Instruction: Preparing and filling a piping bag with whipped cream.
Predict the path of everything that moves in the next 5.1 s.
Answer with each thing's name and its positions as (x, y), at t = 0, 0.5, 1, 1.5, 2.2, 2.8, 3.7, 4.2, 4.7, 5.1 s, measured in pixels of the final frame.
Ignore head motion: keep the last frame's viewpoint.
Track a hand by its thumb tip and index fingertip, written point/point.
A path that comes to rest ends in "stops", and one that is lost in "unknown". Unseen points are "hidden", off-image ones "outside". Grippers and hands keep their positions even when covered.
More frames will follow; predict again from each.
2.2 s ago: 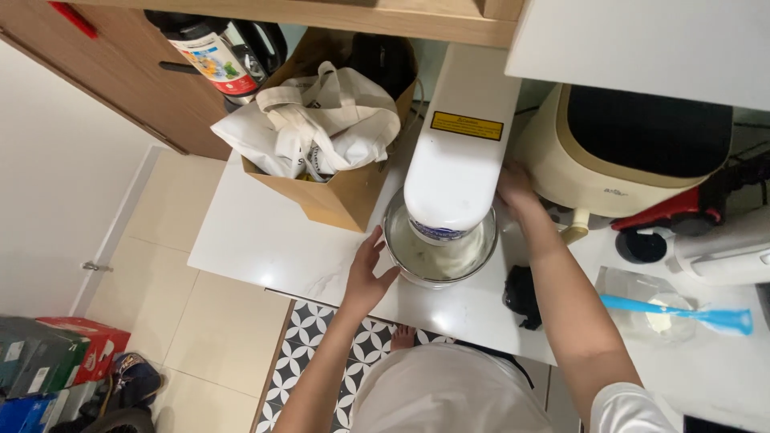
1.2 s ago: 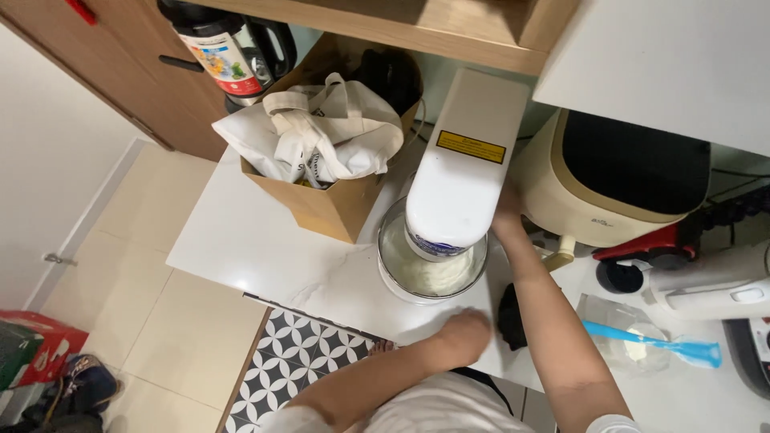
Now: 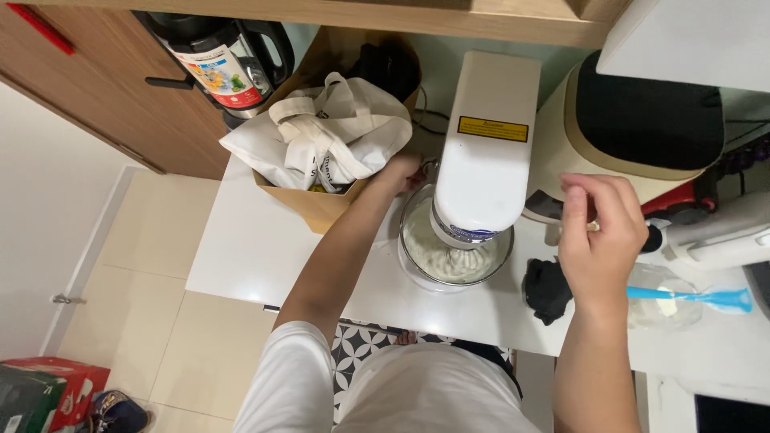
white stand mixer head: (488, 150) (501, 145) (507, 107) (496, 110) stops
wire whisk attachment: (461, 255) (461, 255) (461, 255) (466, 227) (485, 218) (473, 245) (473, 257) (486, 277) outside outside
steel mixing bowl: (455, 244) (455, 244) (455, 244) (455, 244) (455, 244) (495, 226) (488, 243) (541, 299) hidden hidden
left hand: (424, 157)/(426, 165) (426, 132)/(430, 137) (396, 215)/(402, 204) (407, 248)/(406, 244) (488, 206)/(462, 191) (469, 238)/(456, 213) (474, 231)/(455, 213) (474, 242)/(453, 217) outside outside
right hand: (577, 186)/(567, 185) (484, 219)/(525, 169) (535, 104)/(590, 78) (494, 216)/(498, 212) (459, 229)/(465, 236) (502, 244)/(516, 228) (491, 248)/(501, 223) (496, 267)/(515, 237) outside outside

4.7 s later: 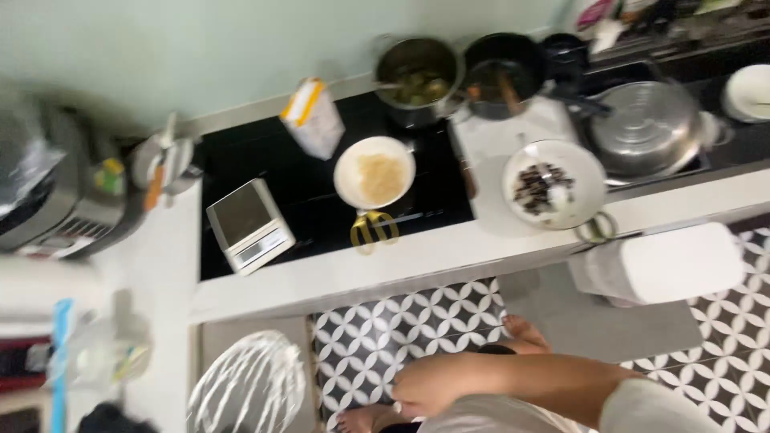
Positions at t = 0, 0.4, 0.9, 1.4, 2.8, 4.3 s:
wire whisk attachment: (247, 387) (753, 119) (742, 135) hidden hidden hidden
steel mixing bowl: hidden hidden hidden outside outside (178, 186)
left hand: (274, 411)/(277, 401) (737, 136)/(705, 127) (753, 157)/(746, 152) (327, 322)/(318, 317) outside (304, 309)/(295, 299)
right hand: (409, 413)/(420, 403) (763, 177)/outside outside unknown

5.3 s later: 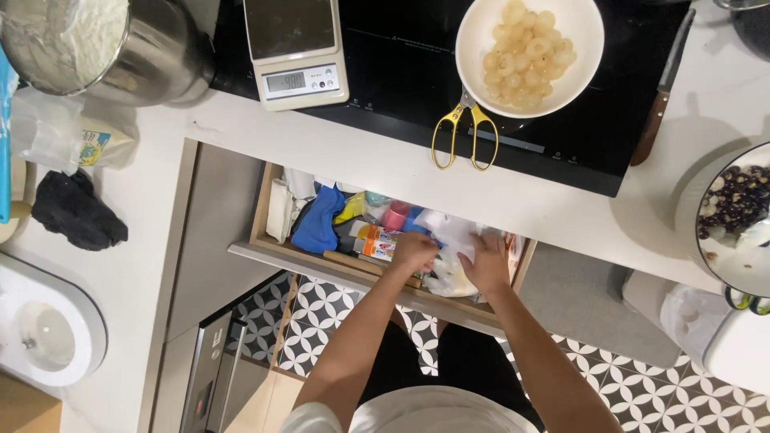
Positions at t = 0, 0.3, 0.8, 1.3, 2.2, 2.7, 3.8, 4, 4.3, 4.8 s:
blue spatula: (5, 138) (5, 138) (5, 138) (5, 138) (5, 138) outside outside stops
cream-filled piping bag: (51, 130) (51, 130) (51, 130) (51, 130) (51, 130) (51, 130) outside outside outside outside
empty translucent piping bag: (448, 241) (445, 231) (441, 242) (446, 250) outside outside stops
left hand: (435, 250)/(434, 253) (453, 241)/(446, 240) (443, 245)/(438, 247) (455, 273)/(455, 269) outside outside outside outside outside outside
right hand: (459, 254)/(469, 235) (454, 245)/(459, 225) (456, 266)/(441, 226) (472, 263)/(433, 223) (105, 179)/(126, 185) (85, 177)/(94, 180) outside outside outside outside

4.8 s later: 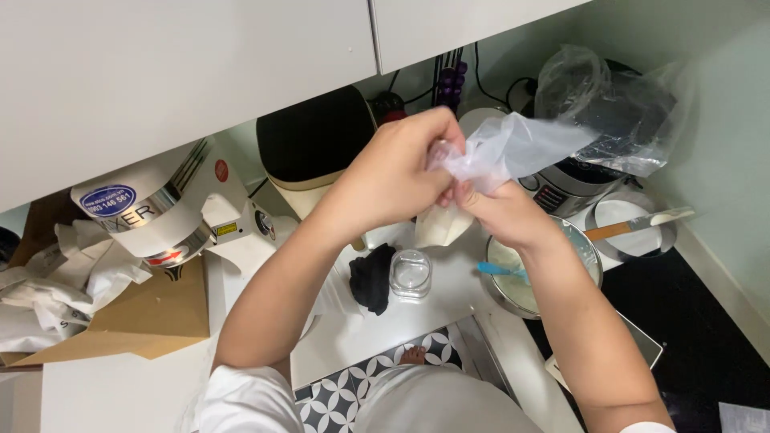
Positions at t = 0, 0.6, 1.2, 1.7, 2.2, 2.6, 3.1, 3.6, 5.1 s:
cream-filled piping bag: (469, 180) (476, 246) (430, 233) (418, 256) (430, 245) (413, 206) (406, 216) (392, 215) (287, 183)
left hand: (447, 170)/(458, 133) (410, 239)/(415, 214) (434, 224)/(422, 238) (421, 191)/(416, 185) (428, 223)/(429, 218) (412, 208)/(402, 190) (421, 215)/(404, 185) (391, 201)/(379, 200) (298, 150)/(304, 141)
right hand: (463, 178)/(446, 160) (473, 224)/(456, 239) (432, 235)/(439, 236) (426, 218)/(418, 200) (441, 222)/(450, 225) (415, 199)/(423, 194) (421, 206)/(412, 204) (404, 211)/(402, 200) (287, 113)/(290, 113)

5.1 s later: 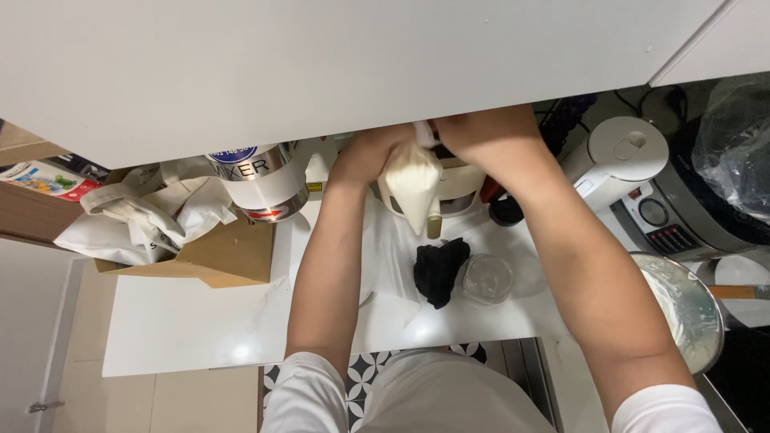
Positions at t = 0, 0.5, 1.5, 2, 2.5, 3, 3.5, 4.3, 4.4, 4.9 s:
cream-filled piping bag: (411, 180) (436, 153) (457, 150) stops
empty translucent piping bag: (387, 265) (387, 265) (487, 313) (541, 333) (540, 364) (581, 385) (576, 378) (505, 255) (497, 247) (521, 245)
left hand: (412, 130)/(419, 120) (460, 106)/(451, 92) (470, 309)/(477, 297) (511, 366)/(510, 353) (501, 333)/(508, 315) outside outside (489, 258)/(479, 262) (484, 257)/(474, 260) (494, 257)/(486, 258)
right hand: (431, 95)/(432, 95) (492, 70)/(495, 68) (508, 367)/(529, 308) (533, 367)/(527, 332) (588, 397)/(593, 364) (520, 386)/(512, 358) (511, 335)/(493, 306) (494, 288)/(487, 285) (496, 286)/(490, 284) (504, 284)/(498, 284)

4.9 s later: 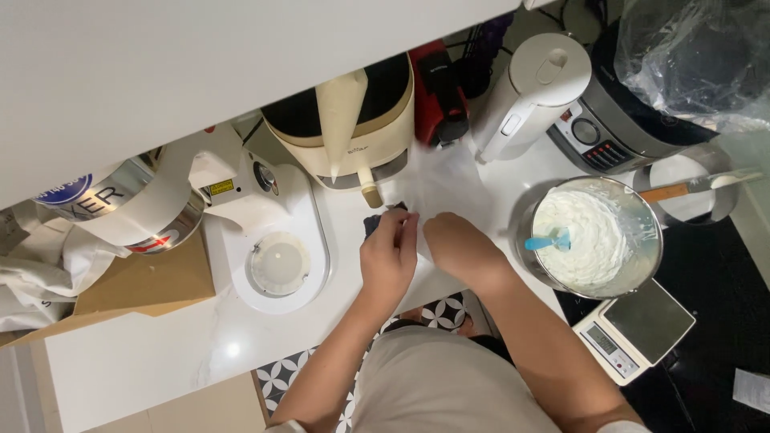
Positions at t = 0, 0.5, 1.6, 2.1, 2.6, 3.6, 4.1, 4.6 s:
steel mixing bowl: (593, 237) (593, 237) (593, 237) (593, 237) (593, 237) (611, 249) (603, 251) (586, 236)
blue spatula: (549, 242) (549, 242) (549, 242) (549, 242) (549, 242) (592, 247) (639, 228) (558, 285)
empty translucent piping bag: (443, 198) (442, 226) (468, 233) (471, 222) (522, 228) (577, 241) stops
left hand: (413, 221)/(405, 224) (436, 248)/(440, 220) (413, 250)/(426, 202) (448, 262)/(458, 250) (443, 245)/(462, 241) (553, 260)/(552, 256) (591, 253)/(601, 241) (523, 304)/(534, 288)
right hand: (442, 240)/(438, 241) (441, 247)/(444, 247) (461, 285)/(487, 242) (443, 256)/(492, 196) (449, 256)/(476, 206) (589, 303)/(564, 281) (605, 311)/(601, 284) (588, 312)/(601, 277)

